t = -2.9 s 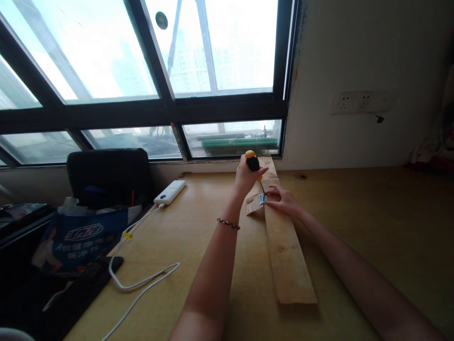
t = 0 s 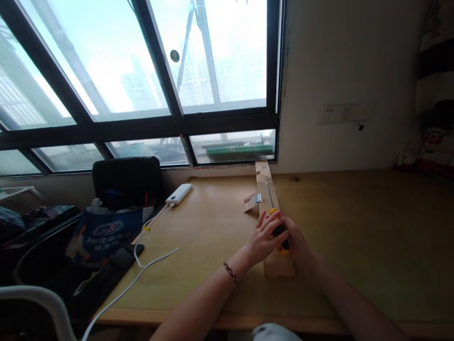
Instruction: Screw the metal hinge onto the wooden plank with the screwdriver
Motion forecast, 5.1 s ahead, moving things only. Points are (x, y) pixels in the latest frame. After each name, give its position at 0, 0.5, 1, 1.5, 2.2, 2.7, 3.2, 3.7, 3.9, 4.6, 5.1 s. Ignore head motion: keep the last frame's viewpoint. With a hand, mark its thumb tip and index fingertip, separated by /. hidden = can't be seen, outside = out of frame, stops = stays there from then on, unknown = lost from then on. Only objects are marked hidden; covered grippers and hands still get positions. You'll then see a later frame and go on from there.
yellow and black screwdriver: (278, 227) (314, 211) (321, 214) (321, 215) (324, 224) stops
small hinged wooden piece: (250, 203) (250, 202) (250, 203) (250, 203) (249, 201) (248, 200) (248, 200) (247, 197) (248, 196) (249, 195) (268, 196)
left hand: (279, 238)/(290, 237) (258, 215)/(257, 209) (250, 212)/(247, 211) (247, 212)/(246, 210) (246, 214)/(243, 209) (247, 215)/(244, 208) (249, 216)/(246, 203) (255, 219)/(256, 209) (256, 220)/(258, 208) (258, 215)/(251, 197) (267, 217)/(268, 205)
right hand: (277, 215)/(264, 219) (310, 207)/(315, 213) (320, 217)/(327, 219) (320, 217)/(328, 220) (295, 213)/(292, 202) (293, 221)/(280, 208) (292, 221)/(283, 208) (291, 221)/(284, 206) (289, 218)/(284, 205) stops

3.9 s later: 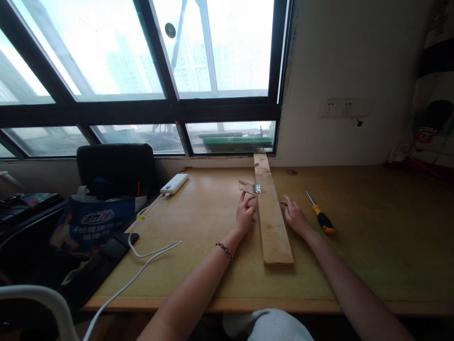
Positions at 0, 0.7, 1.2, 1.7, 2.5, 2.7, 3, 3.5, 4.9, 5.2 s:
small hinged wooden piece: (246, 188) (248, 186) (266, 188) (264, 188) (263, 186) (263, 186) (263, 186) (263, 186) (268, 186) (267, 187)
left hand: (255, 210)/(257, 198) (257, 205)/(251, 188) (266, 207)/(267, 196) (257, 203)/(258, 196) (255, 196)/(258, 186) (255, 197)/(259, 186) (254, 198)/(259, 186) (254, 197)/(259, 186) (266, 200)/(269, 193) (265, 200)/(269, 193)
right hand: (287, 209)/(283, 196) (284, 208)/(280, 199) (285, 209)/(280, 199) (270, 192)/(264, 184) (263, 190)/(259, 183) stops

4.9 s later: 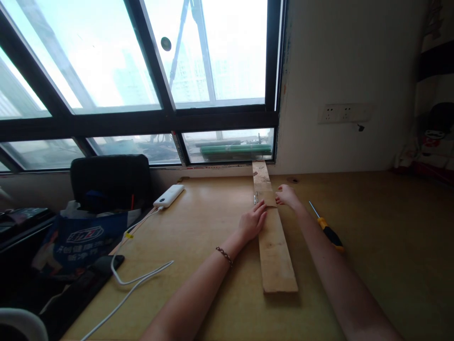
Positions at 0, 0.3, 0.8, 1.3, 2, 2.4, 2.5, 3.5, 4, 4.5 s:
small hinged wooden piece: (267, 199) (267, 199) (263, 192) (248, 193) (242, 202) (243, 204) stops
left hand: (265, 215)/(268, 206) (265, 214)/(268, 206) (260, 212)/(263, 200) (254, 206)/(247, 195) (238, 200)/(242, 203) (235, 200)/(240, 206) (237, 203)/(242, 209) (246, 207)/(245, 205) (264, 228)/(264, 223) (262, 233)/(265, 222)

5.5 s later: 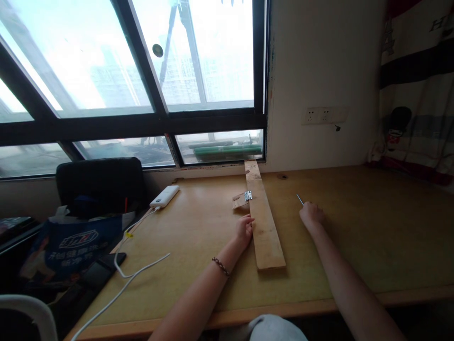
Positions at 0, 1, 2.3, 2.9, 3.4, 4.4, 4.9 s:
yellow and black screwdriver: (306, 208) (297, 209) (302, 218) stops
long wooden plank with metal hinge: (262, 218) (262, 218) (262, 218) (264, 217) (273, 210) (325, 170) (326, 166)
small hinged wooden piece: (239, 201) (239, 201) (239, 201) (239, 199) (245, 191) (302, 162) (304, 159)
left hand: (254, 220)/(255, 214) (255, 219)/(255, 214) (255, 221)/(255, 211) (257, 222)/(257, 212) (268, 218)/(266, 206) (324, 191)/(314, 180) (328, 188)/(320, 175)
right hand: (307, 210)/(307, 208) (296, 211)/(296, 211) (267, 214)/(266, 215) (269, 213)/(267, 216) (280, 208)/(278, 211) (336, 180)/(333, 183) (336, 175)/(333, 180)

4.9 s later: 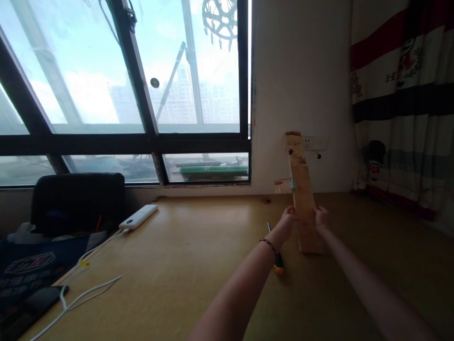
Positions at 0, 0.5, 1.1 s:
left hand: (302, 221)/(296, 206) (266, 235)/(267, 222) (235, 236)/(235, 231)
right hand: (314, 206)/(313, 210) (318, 209)/(316, 213) (323, 208)/(326, 208)

